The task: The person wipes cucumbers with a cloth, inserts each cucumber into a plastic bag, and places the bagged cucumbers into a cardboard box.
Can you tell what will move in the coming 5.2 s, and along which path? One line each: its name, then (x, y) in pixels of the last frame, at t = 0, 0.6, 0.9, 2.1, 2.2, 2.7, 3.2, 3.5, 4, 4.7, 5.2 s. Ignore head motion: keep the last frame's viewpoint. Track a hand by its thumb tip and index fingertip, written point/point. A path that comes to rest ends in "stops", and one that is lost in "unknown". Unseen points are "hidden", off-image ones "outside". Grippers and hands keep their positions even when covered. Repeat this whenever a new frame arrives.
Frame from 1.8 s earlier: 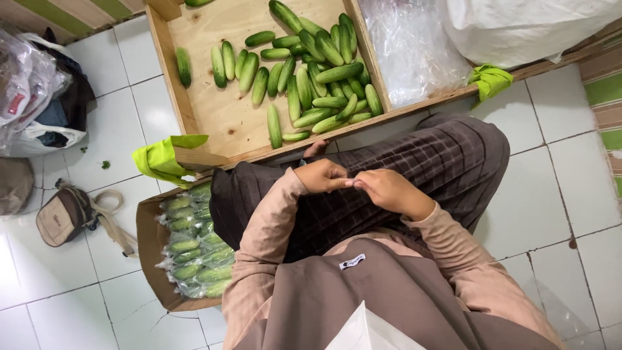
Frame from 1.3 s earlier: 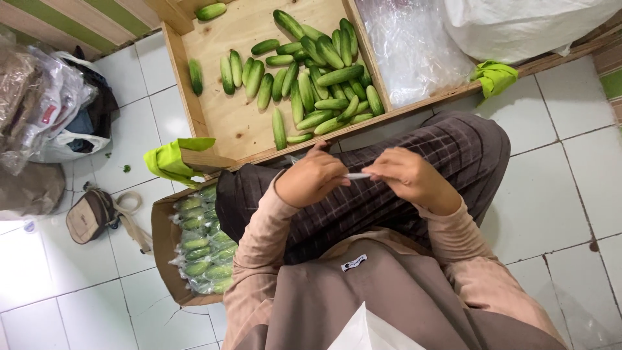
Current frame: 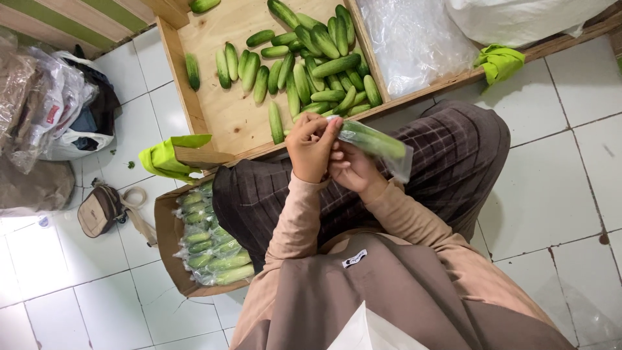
cucumber in a clear plastic bag: (371, 142) (348, 128) (334, 125) (347, 87) (346, 89) (340, 89) (344, 120) (340, 124) (326, 136) (309, 147) (298, 175)
left hand: (341, 119)/(336, 123) (333, 126)/(328, 129) (325, 126)/(319, 129) (338, 134)/(335, 134) (342, 137)/(338, 135) (340, 139)/(336, 136) (339, 143)/(339, 142) (342, 148)/(342, 146) (329, 143)/(330, 141) (331, 152)/(329, 151) (337, 158)/(338, 149)
right hand: (335, 142)/(336, 143) (331, 135)/(331, 138) (327, 140)/(326, 139) (342, 130)/(341, 130) (345, 130)/(345, 131) (342, 133)/(342, 136) (338, 139)/(339, 134) (337, 146)/(342, 147) (334, 150)/(334, 149) (334, 151)/(331, 148) (341, 144)/(344, 154)

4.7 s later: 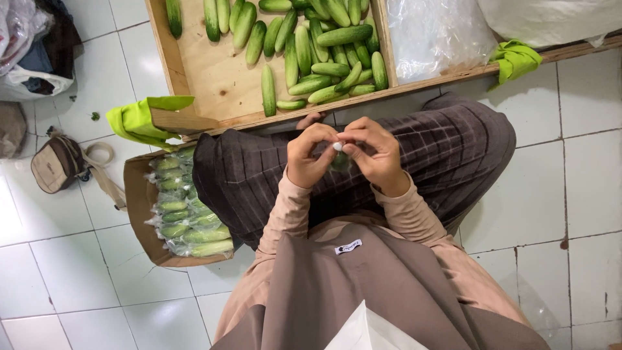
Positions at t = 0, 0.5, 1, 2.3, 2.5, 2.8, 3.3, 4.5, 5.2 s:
cucumber in a clear plastic bag: (339, 158) (336, 172) (269, 183) (209, 210) (203, 209) (195, 224) stops
lime green cloth: (139, 121) (139, 121) (139, 121) (139, 121) (139, 121) (139, 121) (135, 127) (331, 134) (333, 99)
pale green cucumber: (268, 90) (268, 90) (268, 90) (268, 90) (268, 90) (268, 90) (268, 90) (279, 76) (297, 82)
left hand: (338, 141)/(335, 140) (342, 147)/(345, 139) (269, 156)/(264, 145) (230, 214)/(224, 214) (230, 214)/(222, 213) (202, 211)/(207, 210) (165, 131)/(156, 130) (287, 89)/(273, 86) (301, 99)/(298, 82)
right hand: (342, 141)/(339, 138) (351, 134)/(351, 144) (280, 170)/(275, 149) (216, 203)/(216, 199) (211, 206)/(206, 199) (152, 147)/(137, 149) (124, 115)/(117, 114) (333, 102)/(335, 95) (345, 102)/(355, 117)

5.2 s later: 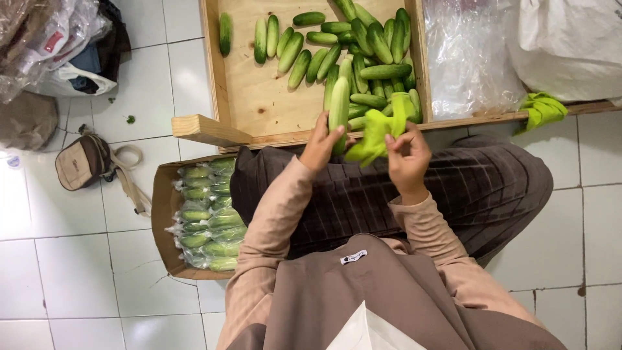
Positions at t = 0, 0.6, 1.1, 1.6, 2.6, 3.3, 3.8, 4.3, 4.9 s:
lime green cloth: (379, 131) (360, 109) (357, 140) (337, 166) (342, 127) (338, 141) (337, 138) (335, 167) (342, 157)
pale green cucumber: (339, 112) (347, 133) (351, 145) (331, 135) (346, 146) (344, 132) (347, 130) (329, 140) (320, 129)
left hand: (344, 127)/(341, 112) (341, 152)/(347, 132) (357, 157)/(351, 127) (325, 144)/(339, 133) (338, 148)/(354, 153) (327, 133)/(343, 141) (311, 129)/(302, 113) (314, 129)/(330, 123) (300, 124)/(303, 117)
right hand: (389, 135)/(396, 150) (339, 145)/(360, 114) (377, 101)/(370, 98) (343, 133)/(326, 128) (329, 146)/(360, 100) (365, 125)/(336, 112) (337, 128)/(339, 118) (320, 138)/(316, 138) (352, 118)/(345, 147)

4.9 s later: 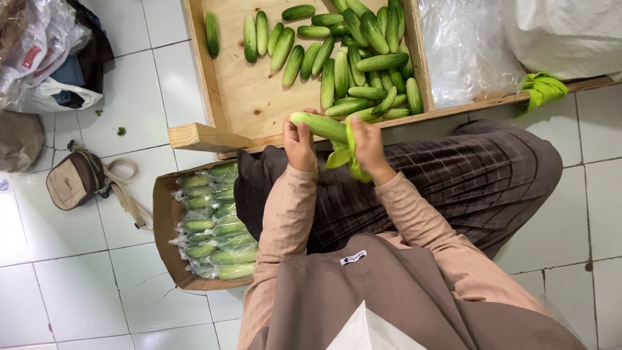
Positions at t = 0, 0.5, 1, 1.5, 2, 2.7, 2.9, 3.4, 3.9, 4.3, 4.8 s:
lime green cloth: (348, 154) (350, 143) (339, 133) (327, 123) (329, 135) (197, 143) stops
pale green cucumber: (322, 126) (324, 126) (315, 139) (320, 130) (327, 129) (185, 178) (190, 172) (226, 184) (348, 137) (424, 134) (428, 130)
left hand: (302, 123)/(303, 116) (303, 129)/(307, 111) (288, 131)/(305, 120) (307, 130)/(318, 116) (334, 132)/(326, 117) (203, 171)/(181, 158) (199, 158)/(184, 157) (215, 175)/(207, 170) (357, 132)/(341, 118) (411, 108)/(409, 102) (453, 104)/(444, 88)
right hand: (355, 113)/(350, 143) (363, 128)/(355, 113) (344, 138)/(342, 112) (311, 129)/(316, 97) (335, 92)/(326, 87) (187, 110)/(172, 73) (165, 113)/(176, 92) (256, 156)/(247, 152) (344, 161)/(348, 128) (413, 147)/(423, 132) (419, 139)/(425, 127)

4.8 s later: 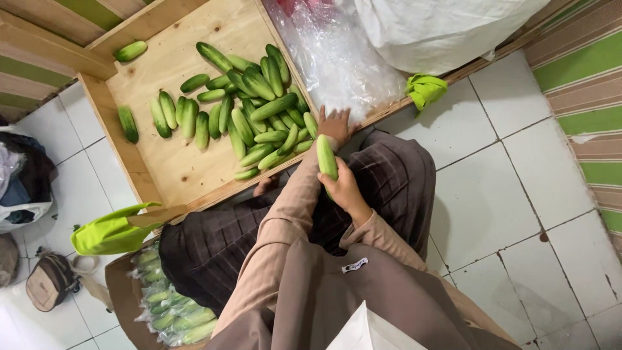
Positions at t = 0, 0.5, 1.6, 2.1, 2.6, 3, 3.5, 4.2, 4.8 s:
pale green cucumber: (327, 161) (328, 159) (338, 167) (296, 193) (256, 220) (253, 223) (212, 213) (218, 212) (224, 215)
clear plastic bag: hidden hidden (306, 185) (256, 193) (237, 194) (236, 200) (242, 196) (217, 210) (224, 207)
left hand: (358, 123)/(350, 109) (351, 124)/(343, 122) (294, 209)/(292, 206) (254, 186)/(256, 184) (241, 195)/(231, 198) (240, 203)/(230, 199) (237, 204)/(242, 193) (213, 193)/(231, 193) (254, 216)/(243, 186)
right hand: (318, 173)/(325, 158) (319, 172)/(328, 156) (315, 184)/(324, 171) (284, 207)/(286, 192) (260, 233)/(258, 208) (262, 235)/(252, 212) (216, 225)/(204, 204) (196, 222)/(186, 203) (202, 206)/(201, 206)

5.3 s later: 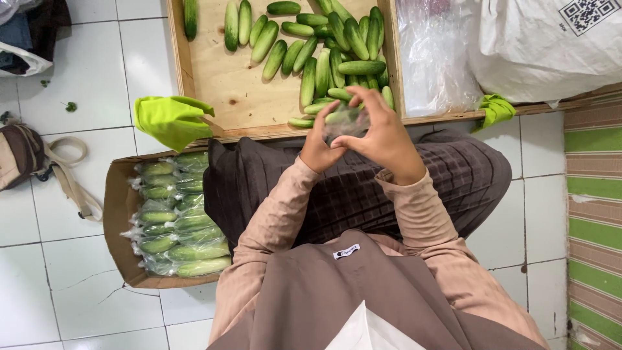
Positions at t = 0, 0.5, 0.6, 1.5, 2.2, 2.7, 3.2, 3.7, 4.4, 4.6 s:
pale green cucumber: (340, 126) (332, 154) (331, 167) (330, 177) (338, 182) (363, 181) (391, 179) (424, 177) (384, 118) (392, 127)
clear plastic bag: (344, 123) (336, 130) (338, 137) (346, 161) (365, 170) (386, 174) (422, 176) (423, 175) (384, 118) (392, 127)
left hand: (354, 142)/(339, 99) (345, 133)/(339, 156) (348, 141)/(339, 161) (357, 149)/(344, 165) (370, 157)/(353, 173) (377, 180)/(373, 176) (411, 183)/(417, 176) (423, 138)/(414, 136) (351, 117)/(346, 120) (361, 120)/(356, 127)
right hand: (332, 142)/(343, 92) (342, 131)/(358, 87) (337, 156)/(340, 108) (372, 153)/(371, 131) (378, 177)/(379, 155) (406, 173)/(405, 177) (429, 161)/(426, 164) (408, 136)/(397, 142) (348, 122)/(348, 125) (358, 136)/(359, 143)

